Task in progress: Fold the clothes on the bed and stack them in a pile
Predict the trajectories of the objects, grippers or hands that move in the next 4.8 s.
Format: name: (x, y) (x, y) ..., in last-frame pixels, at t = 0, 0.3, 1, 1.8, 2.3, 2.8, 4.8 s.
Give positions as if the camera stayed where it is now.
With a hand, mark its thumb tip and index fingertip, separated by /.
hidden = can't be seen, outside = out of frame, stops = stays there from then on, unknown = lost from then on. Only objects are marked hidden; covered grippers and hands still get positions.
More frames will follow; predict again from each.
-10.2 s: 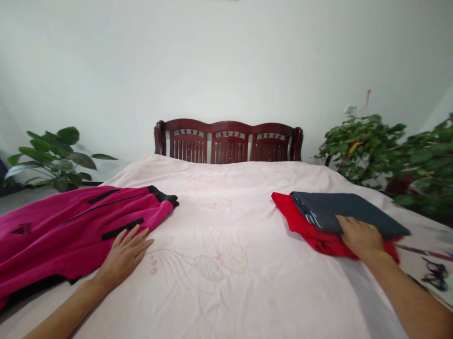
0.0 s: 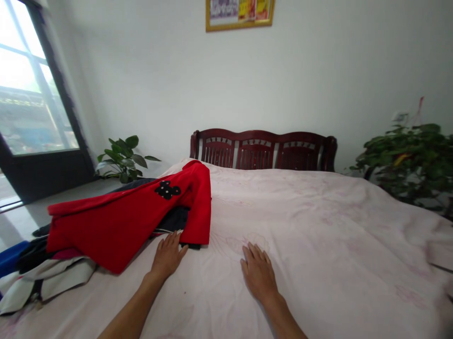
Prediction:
left hand: (183, 246)/(180, 234) (184, 246)/(180, 234) (184, 245)/(180, 234) (181, 253)/(179, 240) (175, 261)/(178, 243) (177, 256)/(178, 242) (205, 244)/(214, 234)
right hand: (244, 260)/(244, 247) (245, 260)/(244, 248) (247, 260)/(245, 249) (245, 272)/(239, 256) unknown

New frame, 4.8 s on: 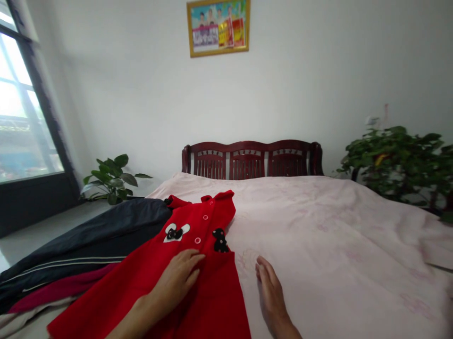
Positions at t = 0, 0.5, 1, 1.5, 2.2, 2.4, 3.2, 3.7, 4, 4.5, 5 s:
red buttoned coat with mouse patches: (188, 268) (188, 268) (192, 253) (214, 231) (239, 250) stops
left hand: (196, 270)/(205, 257) (166, 227)/(168, 232) (176, 213)/(180, 227) (186, 196)/(185, 192) (194, 244)/(193, 234) (192, 246)/(192, 236) (187, 250)/(187, 240) (188, 250)/(188, 240) (188, 250)/(188, 240) (187, 249)/(184, 237) (188, 246)/(187, 244)
right hand: (262, 264)/(257, 256) (244, 235)/(244, 235) (225, 212)/(226, 211) (262, 179)/(262, 169) (277, 265)/(278, 250) (280, 265)/(280, 251) (284, 263)/(282, 252) (284, 262)/(282, 251) (284, 262)/(282, 251) (285, 260)/(287, 248) (283, 268)/(275, 264)

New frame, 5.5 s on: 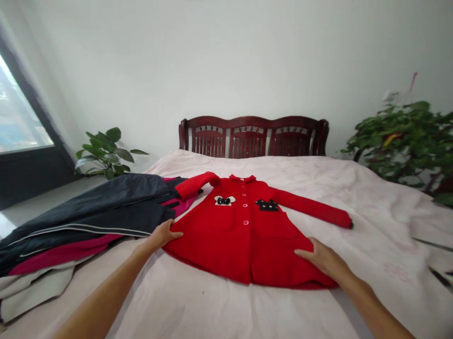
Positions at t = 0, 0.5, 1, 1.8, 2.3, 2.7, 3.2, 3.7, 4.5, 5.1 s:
left hand: (181, 232)/(176, 226) (214, 241)/(214, 226) (205, 256)/(207, 253) (212, 271)/(210, 263) (212, 270)/(210, 264) (212, 269)/(210, 264) (212, 265)/(210, 263) (220, 240)/(224, 236) (215, 215)/(215, 216) (217, 188)/(214, 189)
right hand: (297, 246)/(304, 238) (259, 252)/(258, 233) (264, 253)/(257, 244) (231, 266)/(230, 273) (237, 261)/(235, 265) (231, 274)/(230, 278) (252, 247)/(247, 263) (255, 251)/(248, 245) (280, 208)/(281, 213) (271, 191)/(276, 186)

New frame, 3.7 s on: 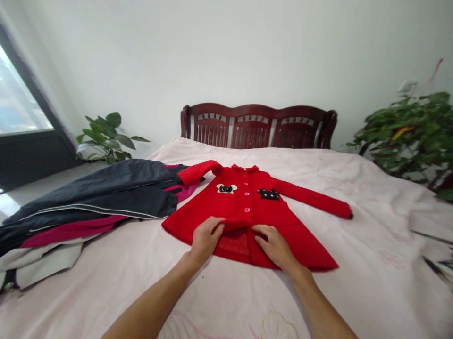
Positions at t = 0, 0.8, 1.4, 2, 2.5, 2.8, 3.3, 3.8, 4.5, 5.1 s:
left hand: (223, 225)/(227, 221) (218, 202)/(217, 203) (219, 177)/(216, 177) (227, 206)/(227, 196) (182, 214)/(189, 208) (189, 227)/(193, 220) (193, 208)/(197, 211) (203, 214)/(204, 212) stops
right hand: (256, 236)/(250, 231) (282, 197)/(283, 202) (274, 181)/(279, 176) (240, 212)/(243, 201) (244, 220)/(241, 210) (223, 231)/(221, 229) (228, 216)/(231, 225) (228, 219)/(229, 225) (214, 213)/(214, 218) (210, 213)/(211, 217)

